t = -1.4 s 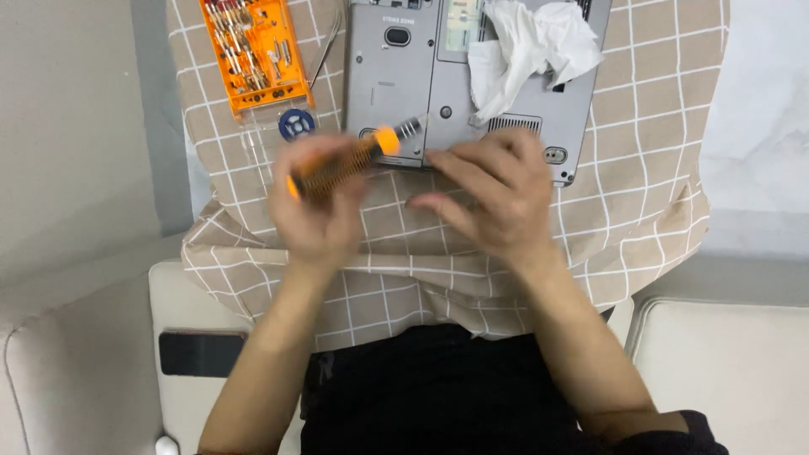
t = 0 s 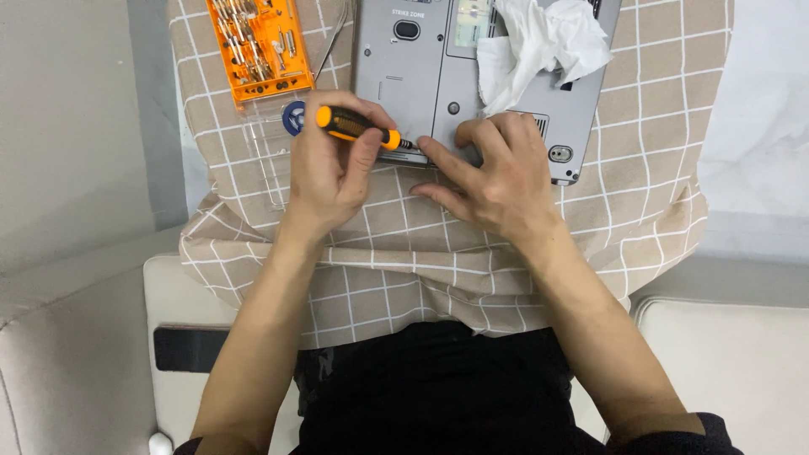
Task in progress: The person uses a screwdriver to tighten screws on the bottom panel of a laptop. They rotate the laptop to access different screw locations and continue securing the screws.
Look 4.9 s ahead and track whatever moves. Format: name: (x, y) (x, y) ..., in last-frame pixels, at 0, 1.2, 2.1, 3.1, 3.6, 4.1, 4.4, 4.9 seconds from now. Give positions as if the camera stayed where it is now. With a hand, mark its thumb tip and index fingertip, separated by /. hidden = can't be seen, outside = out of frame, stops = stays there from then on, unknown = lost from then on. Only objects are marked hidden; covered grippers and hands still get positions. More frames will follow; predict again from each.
orange and black screwdriver: (367, 131) (368, 136) (425, 125) (426, 145) (425, 155) (425, 137) (435, 107) (425, 133)
left hand: (372, 126)/(361, 112) (380, 132)/(364, 117) (434, 166)/(419, 111) (465, 159)/(411, 133) (395, 139)/(417, 154) (464, 132)/(422, 116) (484, 126)/(427, 107) (450, 163)/(404, 127)
right hand: (416, 181)/(422, 146) (421, 181)/(428, 152) (412, 161)/(427, 107) (429, 164)/(428, 136) (445, 171)/(425, 140) (446, 202)/(429, 123) (436, 141)/(457, 129) (444, 189)/(423, 117)

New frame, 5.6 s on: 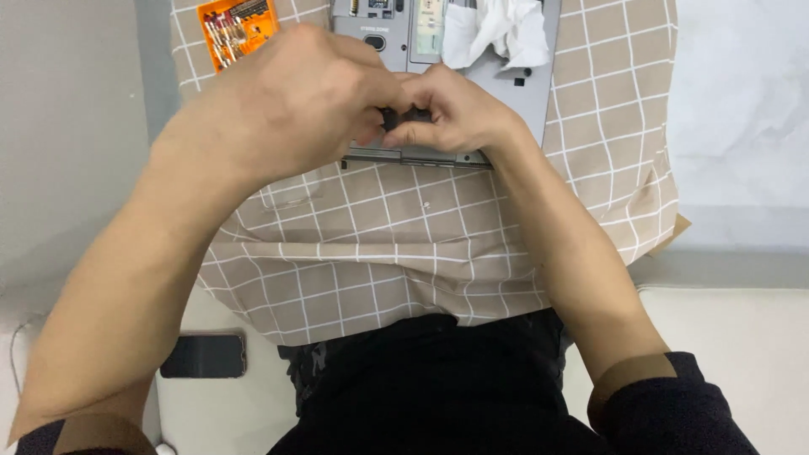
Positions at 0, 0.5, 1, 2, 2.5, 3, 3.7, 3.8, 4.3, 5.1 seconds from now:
left hand: (358, 111)/(370, 123) (421, 99)/(362, 101) (340, 108)/(348, 117) (369, 133)/(360, 124) (410, 135)/(369, 109) (420, 109)/(354, 110) (424, 107)/(347, 113) (432, 112)/(350, 101) (419, 103)/(358, 111) (405, 106)/(361, 106)
right hand: (383, 144)/(374, 133) (395, 167)/(387, 109) (388, 144)/(391, 131) (398, 148)/(377, 124) (391, 128)/(427, 121) (383, 156)/(419, 121) (389, 146)/(411, 126) (384, 140)/(418, 125) (376, 172)/(388, 107) (374, 165)/(384, 116)

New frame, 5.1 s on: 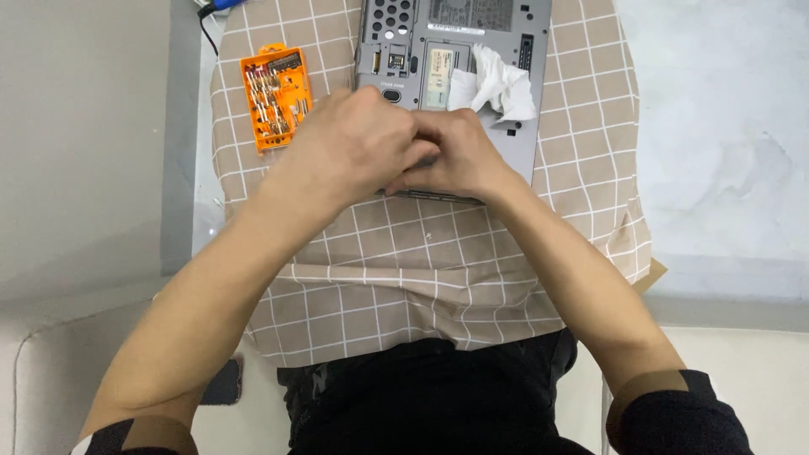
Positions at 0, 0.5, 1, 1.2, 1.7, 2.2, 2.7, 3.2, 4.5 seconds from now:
orange and black screwdriver: hidden (403, 157) (408, 152) (408, 161) (407, 159) (418, 144) (430, 128) (507, 140) (472, 166)
small silver screw: hidden hidden hidden hidden hidden hidden (410, 171) (453, 201) (405, 181)
left hand: (422, 144)/(385, 142) (404, 159)/(394, 154) (419, 169)/(415, 144) (397, 158)/(405, 158) (400, 168)/(423, 152) (421, 149)/(373, 150) (384, 151)/(364, 169) (462, 207)/(445, 184) (412, 180)/(409, 179)
right hand: (391, 191)/(404, 150) (408, 177)/(403, 159) (410, 174)/(408, 158) (420, 173)/(406, 158) (413, 173)/(409, 161) (395, 188)/(408, 164) (424, 149)/(417, 128) (509, 153)/(496, 119) (470, 172)/(488, 149)

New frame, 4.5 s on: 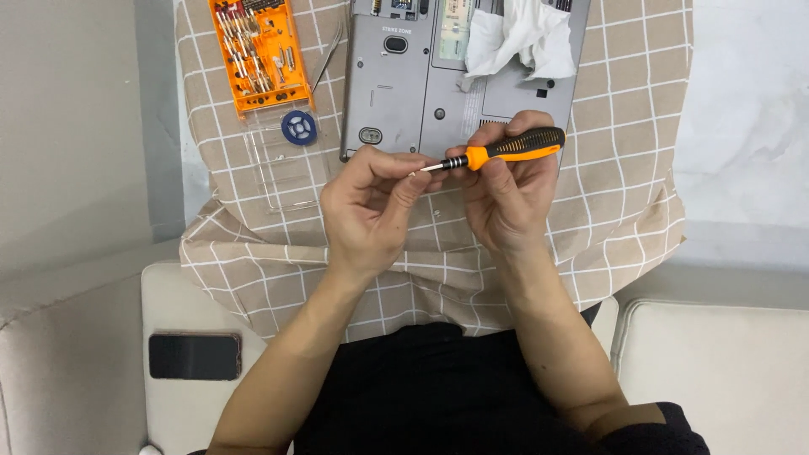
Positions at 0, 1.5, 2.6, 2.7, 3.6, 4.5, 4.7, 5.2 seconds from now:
orange and black screwdriver: (497, 150) (524, 101) (460, 136) (459, 137) (460, 138) (436, 148) hidden hidden
small silver screw: (413, 173) (415, 153) (413, 154) (413, 154) hidden hidden hidden hidden
left hand: (422, 172)/(417, 170) (408, 143)/(401, 140) (403, 156)/(400, 138) (399, 155)/(396, 137) (393, 158)/(396, 150) (390, 138)/(455, 130) (401, 150)/(413, 147) (451, 122)/(386, 117)
right hand: (494, 160)/(518, 127) (520, 104)/(536, 85) (434, 149)/(447, 122) (435, 148)/(448, 123) (434, 148)/(448, 129) (425, 151)/(413, 142) (420, 154)/(416, 150) (396, 155)/(420, 137)

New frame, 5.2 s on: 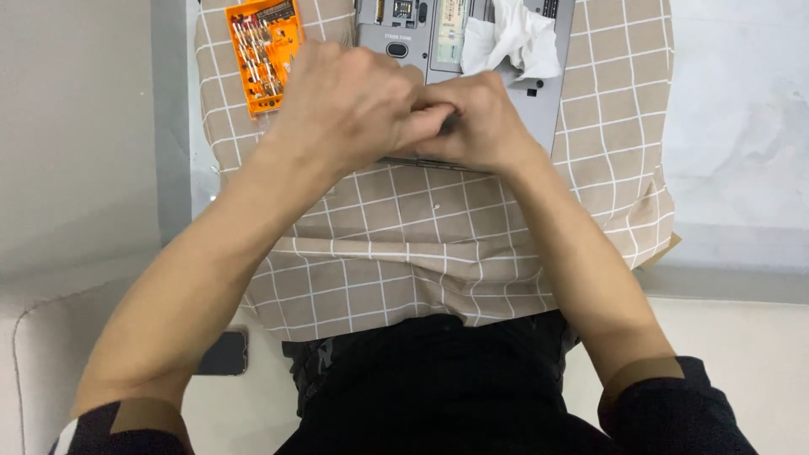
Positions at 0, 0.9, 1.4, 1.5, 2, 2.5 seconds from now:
orange and black screwdriver: hidden hidden hidden hidden (395, 111) (348, 100)
left hand: (446, 108)/(388, 105) (428, 97)/(373, 96) (434, 112)/(383, 112) (444, 98)/(384, 104) (407, 109)/(367, 98) (341, 67)/(313, 84)
right hand: (397, 142)/(419, 124) (399, 135)/(406, 126) (396, 165)/(407, 112) (394, 152)/(416, 120) (421, 117)/(418, 105) (408, 145)/(413, 136)

